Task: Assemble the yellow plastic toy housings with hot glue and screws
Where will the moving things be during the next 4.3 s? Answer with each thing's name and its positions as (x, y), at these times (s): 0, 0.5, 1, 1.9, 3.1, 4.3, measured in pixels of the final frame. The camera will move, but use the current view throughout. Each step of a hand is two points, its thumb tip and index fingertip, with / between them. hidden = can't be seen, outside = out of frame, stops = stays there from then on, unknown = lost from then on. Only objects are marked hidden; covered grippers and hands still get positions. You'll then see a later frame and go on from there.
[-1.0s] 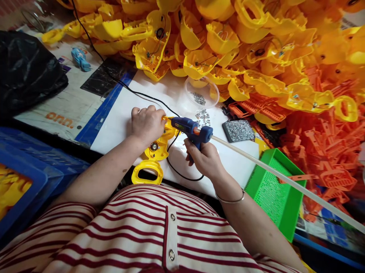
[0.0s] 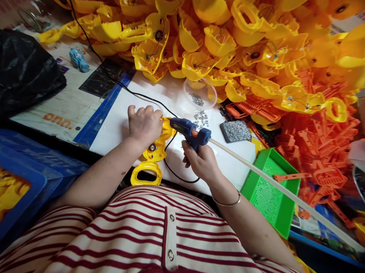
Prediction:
blue hot glue gun: (190, 133) (188, 133) (187, 133) (187, 131) (196, 114) (142, 104)
yellow toy housing with loop handle: (153, 148) (153, 148) (152, 148) (151, 147) (135, 135) (166, 152)
left hand: (160, 119)/(159, 119) (158, 118)/(160, 119) (159, 118)/(160, 119) (157, 118)/(157, 118) (126, 104)/(124, 101) (169, 125)/(170, 111)
right hand: (180, 139)/(185, 152) (178, 140)/(183, 151) (178, 141)/(183, 154) (177, 138)/(181, 150) (187, 122)/(182, 129) (187, 139)/(184, 133)

